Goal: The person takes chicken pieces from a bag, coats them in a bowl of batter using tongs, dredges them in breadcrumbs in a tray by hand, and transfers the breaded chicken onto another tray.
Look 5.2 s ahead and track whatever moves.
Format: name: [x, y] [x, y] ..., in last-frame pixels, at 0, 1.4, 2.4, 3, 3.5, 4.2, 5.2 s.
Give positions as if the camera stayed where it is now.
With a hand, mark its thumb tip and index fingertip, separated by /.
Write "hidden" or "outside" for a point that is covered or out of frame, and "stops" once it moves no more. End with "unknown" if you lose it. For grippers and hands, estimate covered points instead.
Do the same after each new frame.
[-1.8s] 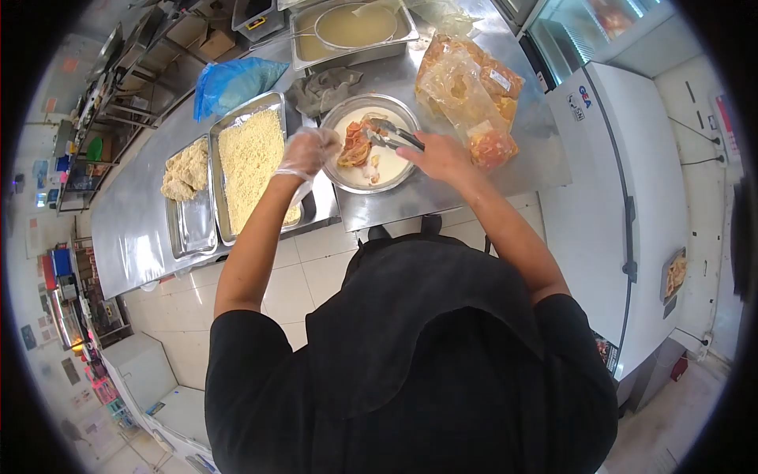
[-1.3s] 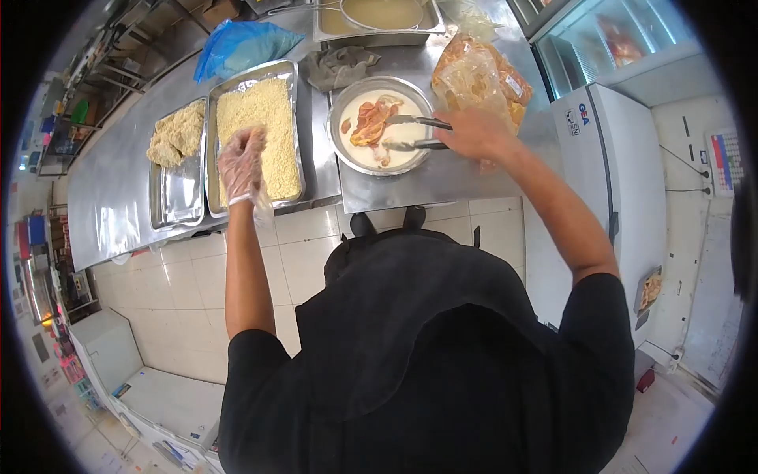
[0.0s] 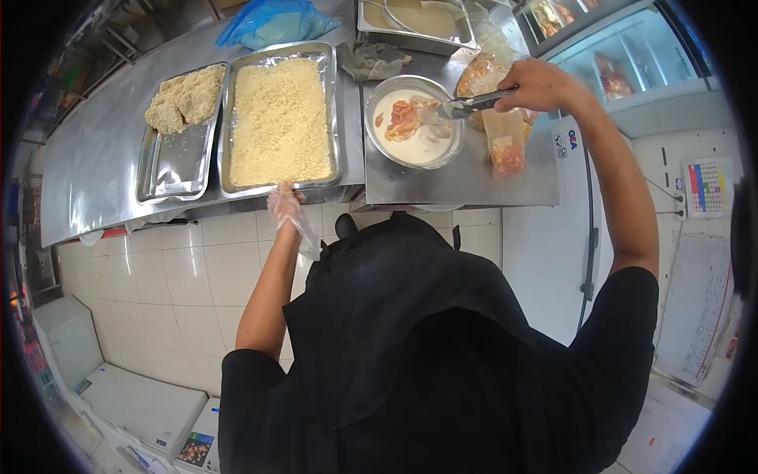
metal tongs: [471, 104] [346, 77] [323, 105] [432, 138] [431, 130] stops
chicken piece: [436, 122] [322, 110] [304, 111] hidden hidden hidden [300, 113]
left hand: [289, 180]/[290, 188] [304, 180]/[307, 188] [293, 169]/[255, 152] [261, 113]/[268, 86] [292, 116]/[303, 90] [321, 113]/[315, 71] [323, 64]/[314, 49]
right hand: [503, 108]/[512, 101] [377, 69]/[377, 54] [343, 117]/[351, 113] [445, 149]/[456, 139] [338, 192]/[344, 198] [341, 172]/[347, 179] [342, 172]/[345, 174]

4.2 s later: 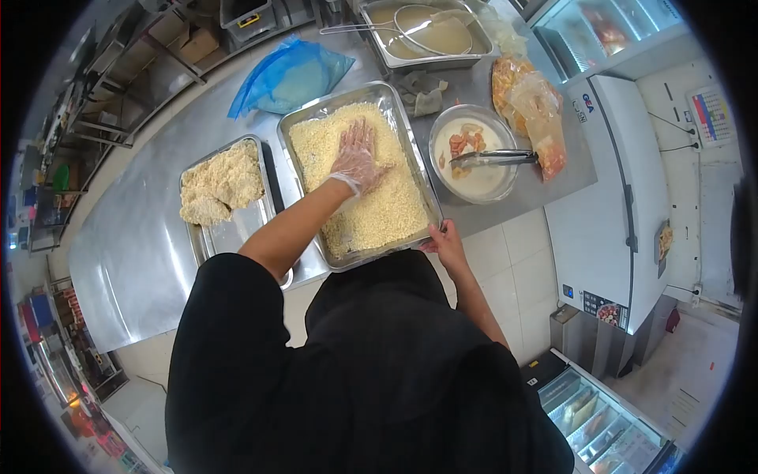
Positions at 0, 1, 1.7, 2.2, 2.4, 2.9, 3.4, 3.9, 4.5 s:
chicken piece: hidden [368, 173] [369, 181] [369, 188] [370, 190] [365, 194] [341, 191] [204, 206] [223, 205]
left hand: [393, 171]/[369, 126] [370, 114]/[353, 99] [406, 173]/[382, 137] [399, 161]/[372, 130] [358, 154]/[348, 147] [362, 184]/[354, 173] [338, 191]/[329, 178] [227, 200]/[222, 191] [230, 199]/[225, 209]

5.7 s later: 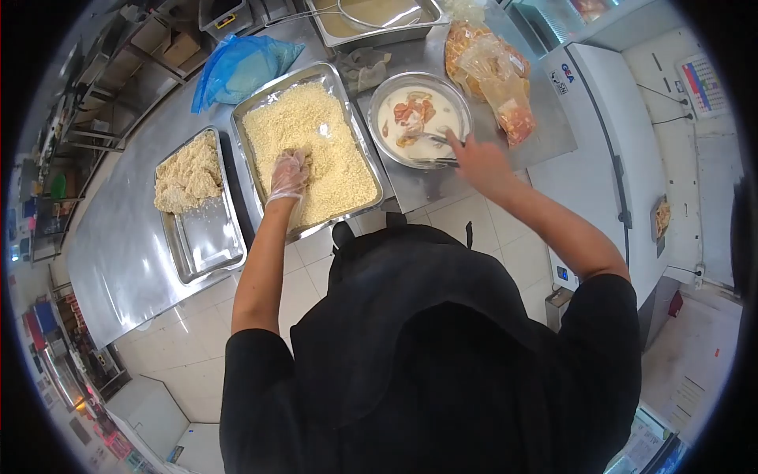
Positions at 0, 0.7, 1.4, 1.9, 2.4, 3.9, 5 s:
metal tongs: [438, 149] [467, 108] [448, 119] [460, 105] [464, 92] [442, 101] [312, 128]
chicken piece: [410, 116] [413, 119] [414, 120] [417, 117] [415, 112] [411, 119] [310, 146]
left hand: [305, 162]/[302, 155] [284, 163]/[282, 158] [322, 184]/[313, 184] [332, 148]/[330, 147] [308, 154]/[306, 153] [290, 137]/[282, 142] [284, 147]/[275, 161]
right hand: [453, 167]/[448, 133] [489, 113]/[499, 103] [470, 127]/[480, 115] [490, 104]/[499, 92] [505, 95]/[509, 83] [473, 90]/[486, 78] [331, 136]/[343, 126]

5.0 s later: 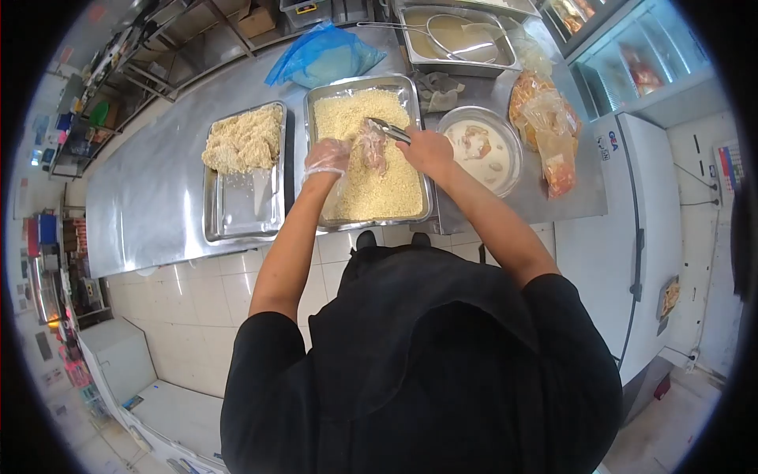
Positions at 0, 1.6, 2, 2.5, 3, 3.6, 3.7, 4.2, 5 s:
metal tongs: [390, 130] [498, 179] stops
blue plastic bag of breadcrumbs: [323, 58] [388, 50] [450, 143] [457, 150] [456, 156] [494, 190] [489, 172] [358, 26] [342, 47]
left hand: [352, 141]/[338, 152] outside [367, 102]/[374, 95] [373, 116]/[375, 110] [373, 121]/[374, 120] [421, 140]/[423, 129] [423, 116]/[422, 110] outside [387, 187]/[387, 146]
right hand: [400, 144]/[412, 138] [480, 77]/[444, 54] [508, 170]/[526, 160] [509, 168]/[522, 163] [511, 184]/[524, 179] [562, 256]/[555, 233] [551, 234]/[542, 204] [425, 207]/[430, 217] [417, 215]/[422, 218]

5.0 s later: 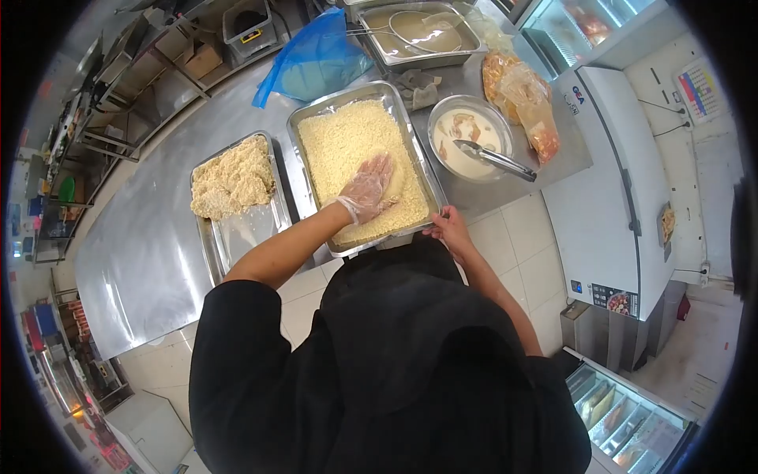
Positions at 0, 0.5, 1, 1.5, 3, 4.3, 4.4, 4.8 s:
chicken piece: hidden hidden hidden hidden hidden [343, 161] [328, 158] [224, 192]
left hand: [397, 193]/[387, 153] [396, 161]/[376, 125] [388, 121]/[366, 102] [373, 113]/[363, 100] [395, 151]/[369, 122] [340, 157]/[330, 148] [319, 153]/[312, 146] [217, 182]/[213, 175]

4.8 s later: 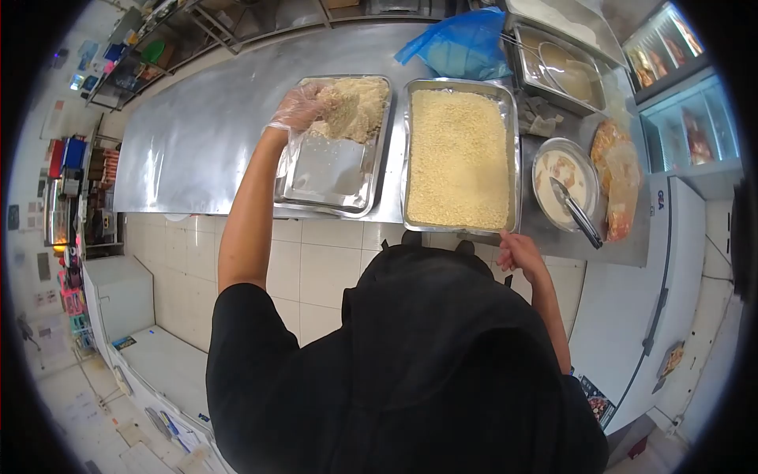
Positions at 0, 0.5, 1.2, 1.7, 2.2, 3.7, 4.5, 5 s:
metal tongs: [576, 212] [576, 212] [576, 212] [576, 212] [576, 212] [593, 195] [607, 189] [609, 188]
chicken piece: [336, 114] [315, 123] stops
chicken piece: [563, 172] [563, 172] [563, 172] [563, 172] [563, 172] [572, 178] [578, 191] [583, 191]
left hand: [338, 100]/[333, 93] [298, 119]/[290, 118] [308, 122]/[293, 132] [310, 117]/[296, 137] [363, 117]/[351, 127] [472, 130]/[457, 136] [491, 131]/[486, 128] [482, 128]/[485, 139]
right hand: [502, 232]/[501, 245] [379, 223]/[382, 212] [362, 215]/[349, 209] [370, 213]/[363, 206] [523, 223]/[534, 218] [608, 214]/[613, 213] [631, 195]/[640, 198] [632, 193]/[641, 193]

